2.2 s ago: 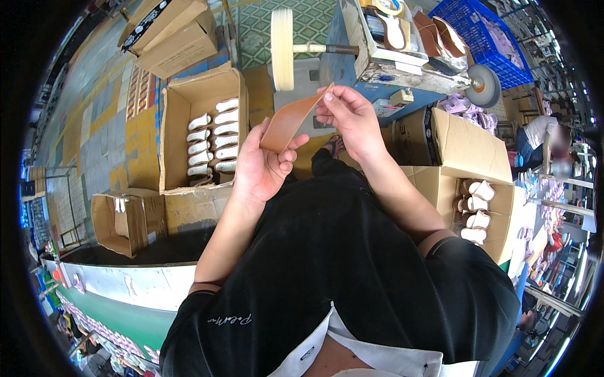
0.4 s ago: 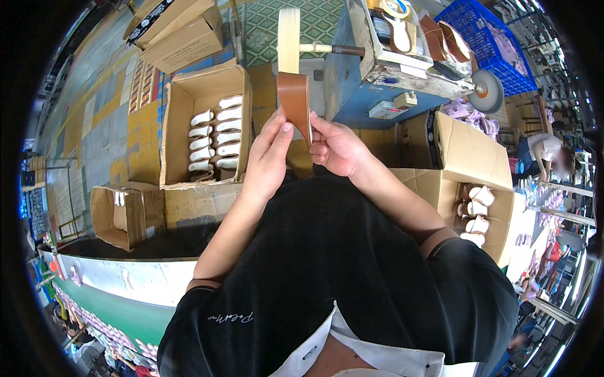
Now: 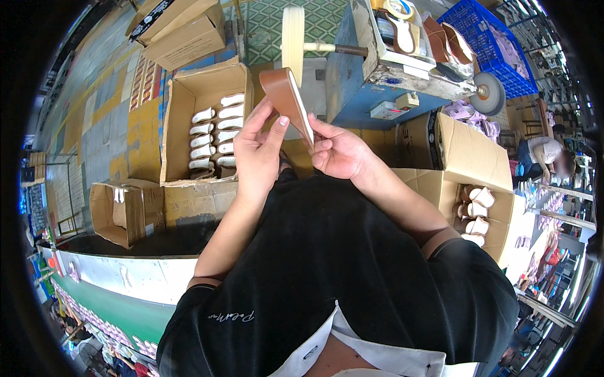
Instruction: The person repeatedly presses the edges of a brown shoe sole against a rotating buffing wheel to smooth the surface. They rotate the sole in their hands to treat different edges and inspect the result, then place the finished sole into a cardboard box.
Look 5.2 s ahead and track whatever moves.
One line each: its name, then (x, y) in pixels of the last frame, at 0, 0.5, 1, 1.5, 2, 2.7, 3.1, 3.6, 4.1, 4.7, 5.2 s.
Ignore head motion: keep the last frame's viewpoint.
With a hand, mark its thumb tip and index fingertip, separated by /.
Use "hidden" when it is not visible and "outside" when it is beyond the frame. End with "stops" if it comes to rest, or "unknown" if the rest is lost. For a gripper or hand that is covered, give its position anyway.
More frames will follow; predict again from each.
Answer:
brown wedge shoe sole: (288, 102) (280, 102) (280, 103) (280, 102) (276, 102) (286, 109) (300, 111) (307, 116) (318, 113) (307, 127) (278, 113)
left hand: (284, 118)/(276, 97) (286, 122)/(274, 97) (270, 119)/(267, 103) (285, 127)/(272, 100) (266, 120)/(263, 107) (242, 119)/(257, 113) (240, 109)/(267, 110) (254, 113)/(281, 120) (275, 135)/(288, 147) (281, 135)/(294, 102) (262, 112)/(282, 100)
right hand: (313, 115)/(304, 123) (309, 118)/(306, 124) (305, 122)/(312, 127) (308, 122)/(306, 122) (311, 121)/(308, 124) (317, 120)/(311, 117) (337, 105)/(333, 110) (349, 95)/(344, 108) (355, 85)/(345, 96) (315, 91)/(316, 105) (279, 150)/(292, 102)

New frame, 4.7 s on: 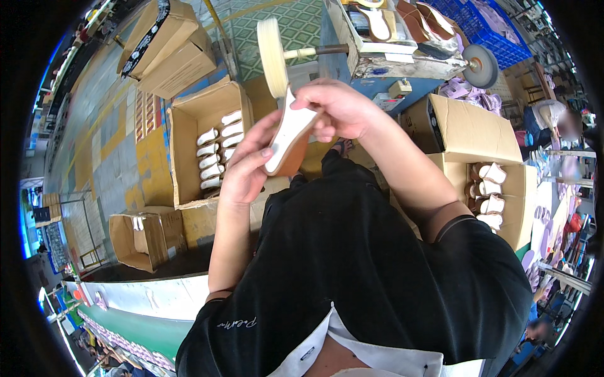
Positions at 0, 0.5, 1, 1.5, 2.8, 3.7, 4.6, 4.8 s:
brown wedge shoe sole: (293, 134) (265, 125) (278, 129) (283, 113) (270, 108) (287, 110) (281, 105) (278, 103)
left hand: (268, 145)/(278, 112) (250, 127)/(269, 112) (271, 134)/(248, 107) (274, 111)/(269, 110) (261, 102)/(254, 100) (271, 117)/(263, 108) (271, 99)/(266, 99) (268, 97)/(262, 97)
right hand: (294, 97)/(298, 111) (271, 160)/(276, 112) (299, 139)/(288, 116) (294, 116)/(298, 112) (281, 115)/(286, 115) (302, 122)/(310, 100) (290, 110)/(294, 108) (287, 109)/(290, 108)

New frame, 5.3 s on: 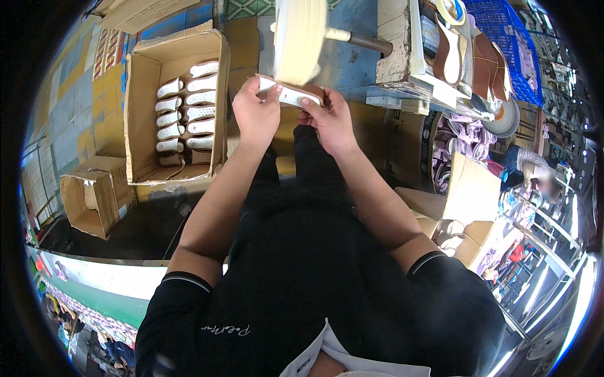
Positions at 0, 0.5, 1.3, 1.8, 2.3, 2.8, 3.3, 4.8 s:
brown wedge shoe sole: (291, 93) (274, 115) (320, 184) (337, 227) (341, 257) (297, 121) (299, 95) (307, 120)
left hand: (277, 83)/(273, 85) (255, 124)/(249, 120) (285, 196)/(273, 181) (309, 248)/(295, 246) (299, 278)/(295, 278) (273, 126)/(269, 119) (282, 90)/(277, 95) (284, 121)/(279, 109)
right hand: (302, 99)/(309, 91) (288, 126)/(299, 101) (335, 190)/(370, 170) (345, 219)/(393, 207) (342, 246)/(389, 235) (309, 128)/(323, 105) (310, 96)/(322, 84) (313, 135)/(333, 116)

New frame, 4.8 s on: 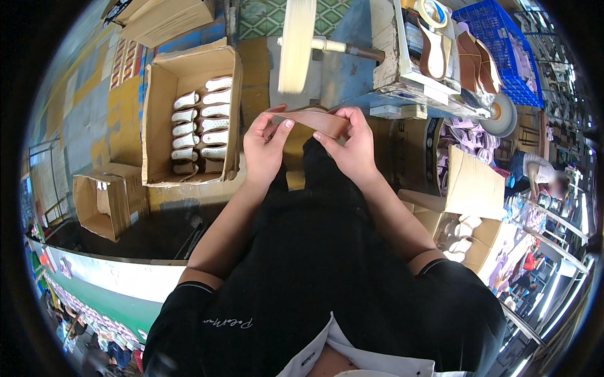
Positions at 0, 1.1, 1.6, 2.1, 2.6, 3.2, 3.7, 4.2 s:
brown wedge shoe sole: (311, 121) (291, 131) (292, 104) (296, 103) (295, 101) (296, 129) (295, 164) (307, 183)
left hand: (290, 122)/(286, 112) (276, 120)/(289, 113) (281, 100)/(295, 96) (284, 98)/(298, 93) (282, 96)/(299, 92) (282, 123)/(297, 115) (306, 188)/(298, 140) (310, 209)/(317, 164)
right hand: (317, 135)/(334, 116) (294, 148)/(295, 127) (289, 111)/(300, 100) (288, 109)/(298, 96) (290, 111)/(300, 98) (293, 155)/(306, 134) (318, 180)/(324, 148) (331, 170)/(334, 148)

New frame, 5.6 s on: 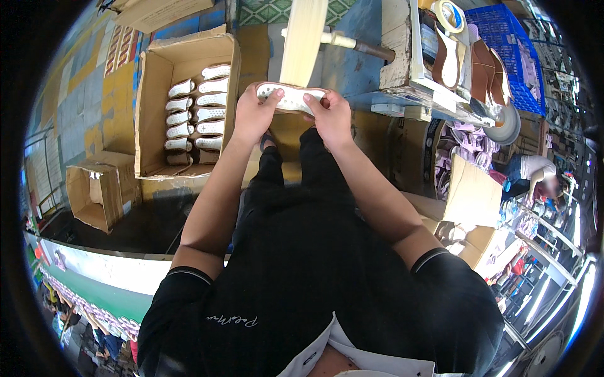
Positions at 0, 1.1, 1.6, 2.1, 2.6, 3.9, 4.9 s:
brown wedge shoe sole: (291, 98) (280, 94) (271, 123) (285, 162) (297, 200) (295, 214) (299, 216)
left hand: (281, 91)/(268, 87) (270, 88)/(261, 86) (260, 124)/(247, 110) (269, 169)/(249, 149) (292, 210)/(265, 205) (290, 217)/(280, 205) (297, 224)/(286, 209)
right hand: (305, 97)/(308, 97) (295, 94)/(298, 96) (288, 120)/(290, 113) (323, 154)/(323, 142) (332, 176)/(337, 158) (308, 205)/(327, 149) (317, 181)/(323, 151)

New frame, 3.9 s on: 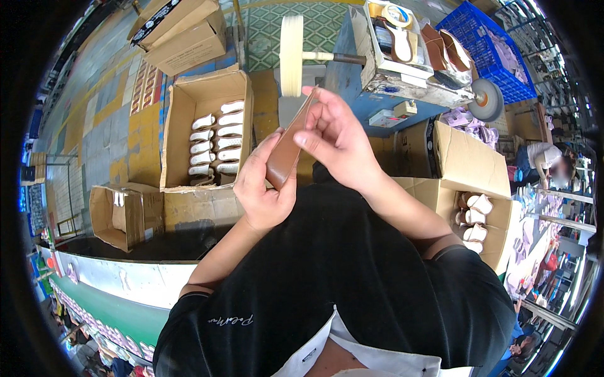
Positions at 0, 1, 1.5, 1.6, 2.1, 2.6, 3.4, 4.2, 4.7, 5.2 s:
brown wedge shoe sole: (290, 147) (294, 151) (286, 152) (288, 152) (282, 151) (298, 158) (323, 169) (316, 190) (317, 200) (300, 168)
left hand: (289, 163)/(276, 133) (296, 169)/(282, 138) (290, 163)/(272, 136) (291, 163)/(274, 135) (291, 164)/(269, 143) (293, 160)/(285, 141) (298, 137)/(318, 136) (298, 154)/(315, 152) (297, 163)/(320, 152) (277, 139)/(322, 155)
right hand: (298, 133)/(306, 92) (302, 113)/(305, 98) (290, 139)/(299, 98) (296, 125)/(299, 97) (284, 143)/(289, 95) (294, 112)/(290, 110) (276, 98)/(292, 73) (253, 180)/(265, 81) (258, 201)/(252, 95) (305, 73)/(353, 39)

